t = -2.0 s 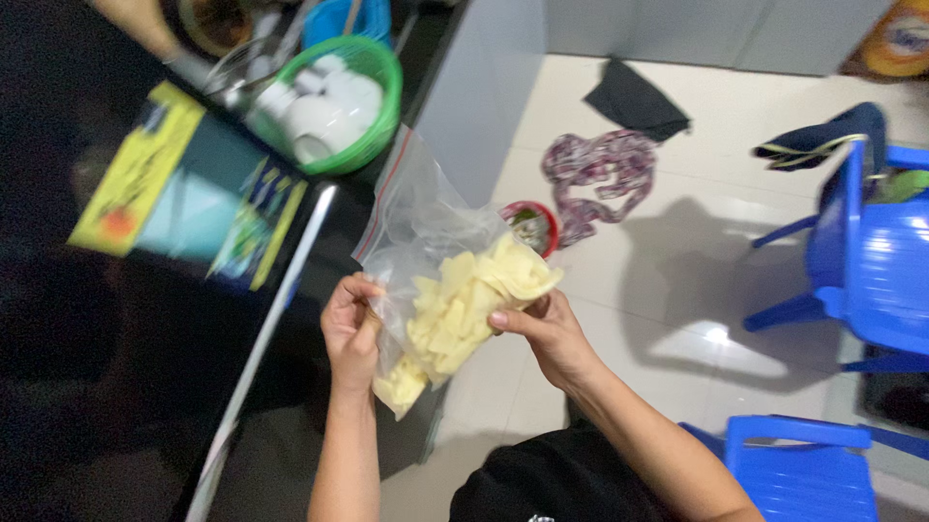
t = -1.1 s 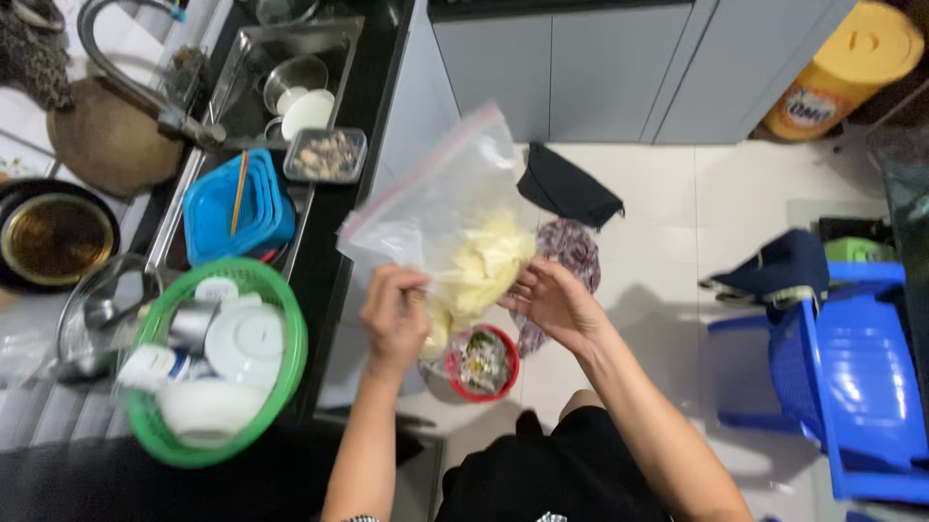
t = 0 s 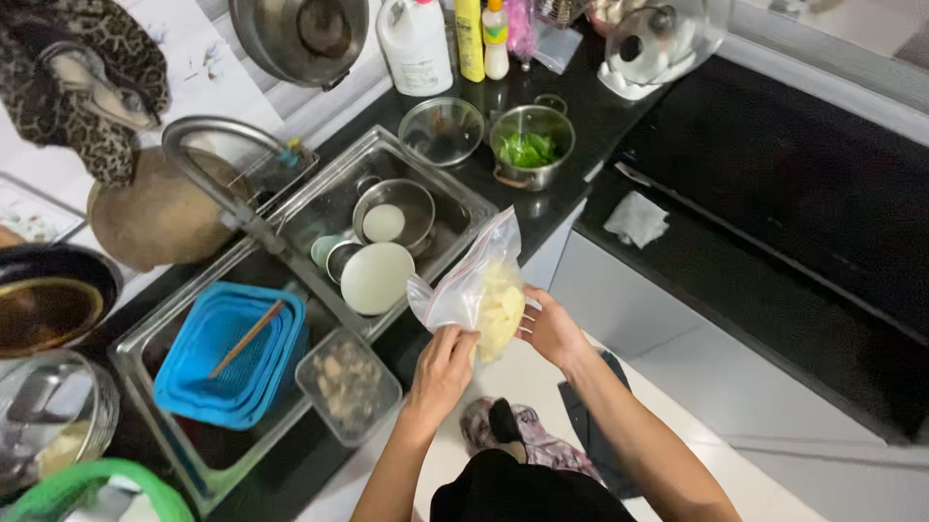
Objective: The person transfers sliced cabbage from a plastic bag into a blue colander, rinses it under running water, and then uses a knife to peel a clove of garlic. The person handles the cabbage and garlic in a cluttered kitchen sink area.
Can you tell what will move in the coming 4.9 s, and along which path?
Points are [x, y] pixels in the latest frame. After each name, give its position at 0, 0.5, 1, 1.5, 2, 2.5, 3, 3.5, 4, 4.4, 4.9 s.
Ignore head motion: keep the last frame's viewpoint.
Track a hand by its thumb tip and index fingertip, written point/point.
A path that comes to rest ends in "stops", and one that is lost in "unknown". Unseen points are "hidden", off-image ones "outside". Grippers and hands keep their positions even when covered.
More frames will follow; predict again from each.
large zip bag of pale slices: [486, 287] [489, 193] [494, 167] [491, 173] [501, 187] [552, 108] [546, 117] [554, 122] stops
small clear zip bag: [425, 300] [451, 216] [450, 185] [441, 197] [461, 188] [504, 127] [503, 135] [505, 154] stops
steel pot of leafy greens: [531, 145] [531, 145] [548, 114] [593, 54] stops
pair of wooden chopsticks: [247, 338] [247, 338] [247, 338] [247, 338] [247, 338] [247, 338] [247, 338] [247, 338] [247, 338] [252, 337] [156, 436]
left hand: [462, 348]/[472, 337] [493, 228]/[497, 214] [496, 218]/[494, 180] [461, 211]/[421, 208] [469, 218]/[458, 201] [510, 118]/[502, 123] [513, 115]/[486, 114] [303, 286]/[302, 286] [215, 368]/[197, 380] [232, 334]/[222, 327] [134, 404]/[132, 402]
right hand: [527, 292]/[515, 288] [522, 173]/[514, 189] [569, 124]/[562, 135] [596, 63]/[586, 74] [506, 158]/[500, 159] [573, 53]/[574, 50] [582, 60]/[586, 61] [570, 86]/[568, 87] [451, 178]/[448, 173] [368, 258]/[356, 250] [260, 324]/[262, 313]

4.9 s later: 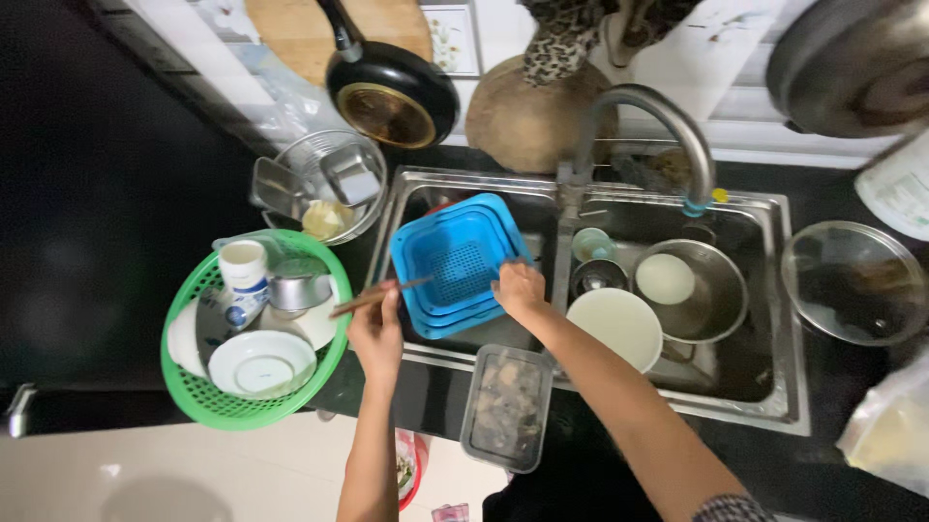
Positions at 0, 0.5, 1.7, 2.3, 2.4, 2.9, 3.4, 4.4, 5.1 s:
small clear zip bag: [893, 428] [893, 428] [893, 428] [893, 428] [893, 428] [923, 401] [927, 413] outside [795, 400]
pair of wooden chopsticks: [377, 297] [334, 351] [442, 272] [517, 275] stops
small blue square colander: [453, 264] [455, 255] [589, 267] [716, 418] [730, 423] [764, 437] stops
left hand: [392, 291]/[392, 284] [351, 343]/[351, 334] [446, 283]/[448, 268] [615, 317]/[630, 294] [709, 352]/[718, 330] [907, 380]/[908, 377] outside outside [813, 411]/[821, 406]
right hand: [498, 281]/[507, 274] [488, 268]/[502, 263] [643, 299]/[641, 305] [777, 452]/[763, 440] [787, 459]/[777, 455] outside outside outside outside

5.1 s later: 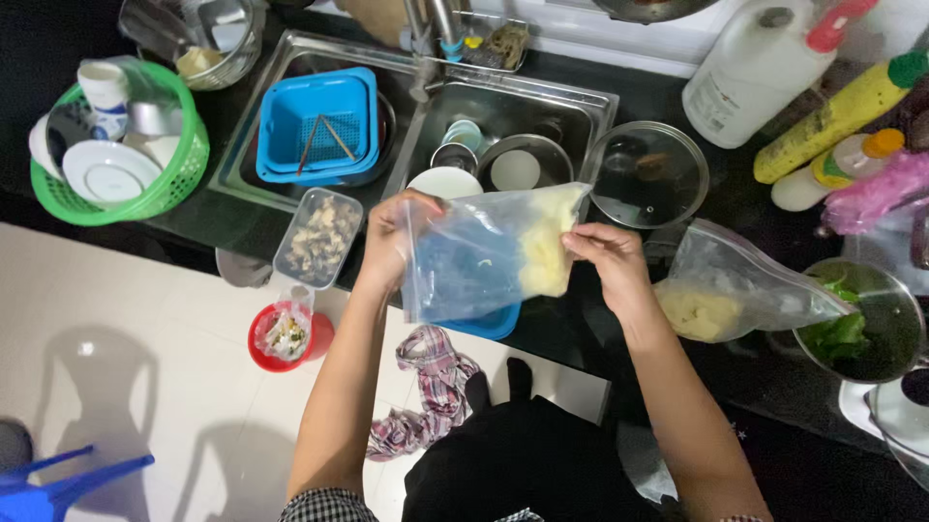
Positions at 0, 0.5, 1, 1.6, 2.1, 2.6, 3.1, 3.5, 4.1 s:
small clear zip bag: [493, 249] [477, 251] [463, 216] [464, 210] [448, 201] [512, 197] [607, 163] [671, 145] [674, 150]
small blue square colander: [467, 283] [467, 283] [467, 283] [467, 283] [467, 283] [467, 283] [464, 259] [466, 261] [474, 265]
pile of shredded cabbage: [546, 246] [515, 252] [505, 226] [479, 241] [465, 276] [465, 276] [465, 276] [465, 276] [475, 270]
left hand: [434, 220]/[438, 215] [399, 249]/[403, 236] [407, 253]/[400, 237] [408, 258]/[406, 246] [414, 260]/[411, 246] [415, 270]/[396, 248] [418, 286]/[408, 273] [420, 284]/[412, 270] [428, 286]/[422, 273]
right hand: [571, 238]/[570, 230] [520, 220]/[522, 214] [475, 177]/[471, 176] [449, 167]/[449, 165] [429, 168]/[421, 170] [530, 138]/[530, 140] [682, 130]/[688, 130] [620, 195]/[651, 160] [489, 245]/[487, 233]

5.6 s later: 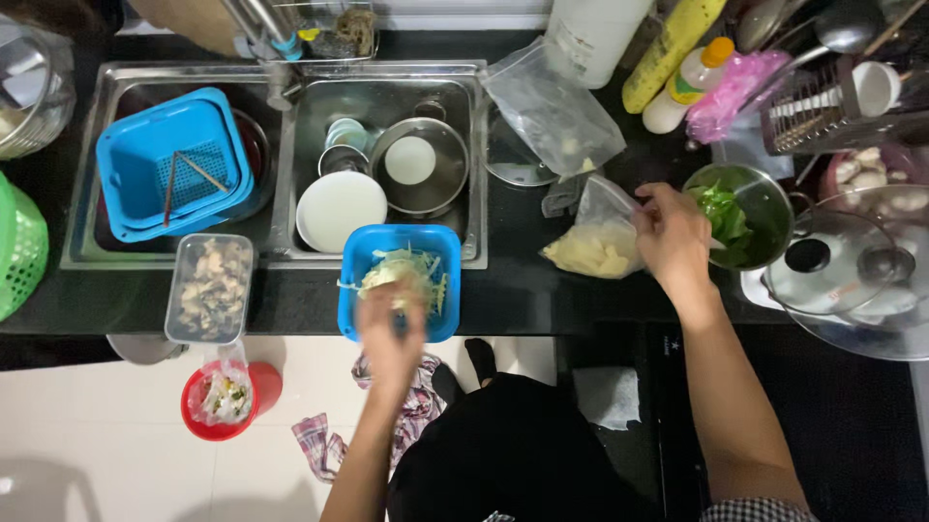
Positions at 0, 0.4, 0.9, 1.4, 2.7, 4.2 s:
large zip bag of pale slices: [602, 235] [607, 250] [557, 279] [549, 280] [550, 280] [560, 276]
left hand: [414, 299]/[405, 284] [606, 261]/[589, 232] [560, 268]/[557, 243] [542, 299]/[539, 255] [510, 312]/[505, 277] [522, 307]/[521, 277]
right hand: [638, 211]/[640, 192] [610, 229]/[607, 226] [560, 252]/[554, 246] [545, 263]/[540, 253] [608, 291]/[603, 274] [525, 290]/[523, 279]

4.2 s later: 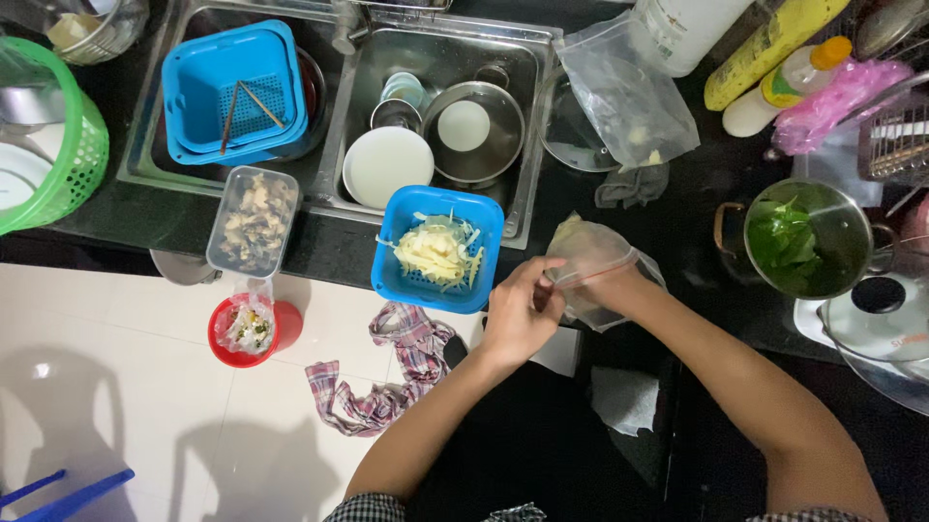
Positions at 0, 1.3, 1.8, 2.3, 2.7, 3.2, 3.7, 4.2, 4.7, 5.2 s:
pile of shredded cabbage: [437, 251] [437, 251] [437, 251] [421, 253] [418, 252] [418, 252] [425, 251] [418, 250] [411, 253] [418, 250]
handful of cabbage slices: hidden [638, 265] [552, 257] [405, 254] hidden hidden hidden hidden hidden hidden
left hand: [557, 292]/[561, 261] [564, 268]/[554, 245] [458, 294]/[455, 274] [377, 310]/[377, 298] [380, 313]/[378, 303] [384, 299]/[381, 311] [389, 299]/[386, 311] [389, 300]/[387, 310] [397, 301]/[394, 310] [402, 301]/[395, 319]
right hand: [560, 276]/[560, 265] [630, 271]/[625, 257] [557, 265]/[549, 247] [425, 258]/[401, 233] [432, 266]/[417, 257] [419, 245]/[411, 230] [446, 252]/[441, 248] [435, 254]/[434, 242] [422, 244]/[437, 239] [429, 260]/[437, 249]

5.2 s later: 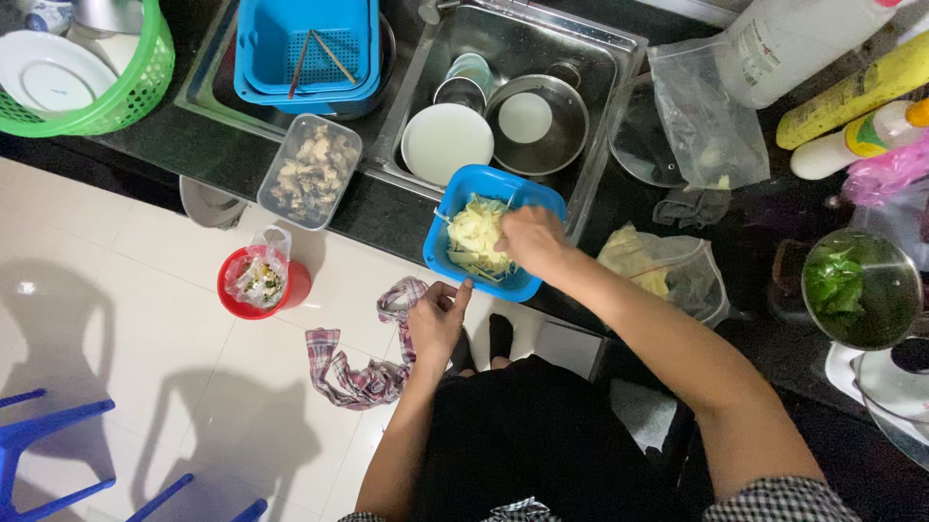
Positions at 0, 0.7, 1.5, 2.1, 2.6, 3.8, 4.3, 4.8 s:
large zip bag of pale slices: [668, 276] [668, 276] [628, 283] [643, 289] [643, 286] [646, 285] [652, 286] [657, 286]
small blue square colander: [493, 232] [492, 235] [518, 237] stops
pile of shredded cabbage: [480, 235] [485, 239] [512, 241] stops
handful of cabbage slices: hidden hidden hidden hidden hidden hidden [660, 285] [681, 285]
left hand: [469, 283]/[455, 300] [472, 288]/[460, 302] [619, 310]/[636, 267] [631, 329]/[649, 278] [639, 327]/[648, 297] [642, 320]/[662, 280] [643, 310]/[662, 268] [648, 302]/[665, 257]
right hand: [498, 246]/[507, 237] [518, 236]/[521, 234] [655, 288]/[654, 270] [643, 294]/[629, 290] [624, 305]/[620, 290] [644, 296]/[637, 279] [658, 300]/[649, 271] [698, 298]/[688, 275]

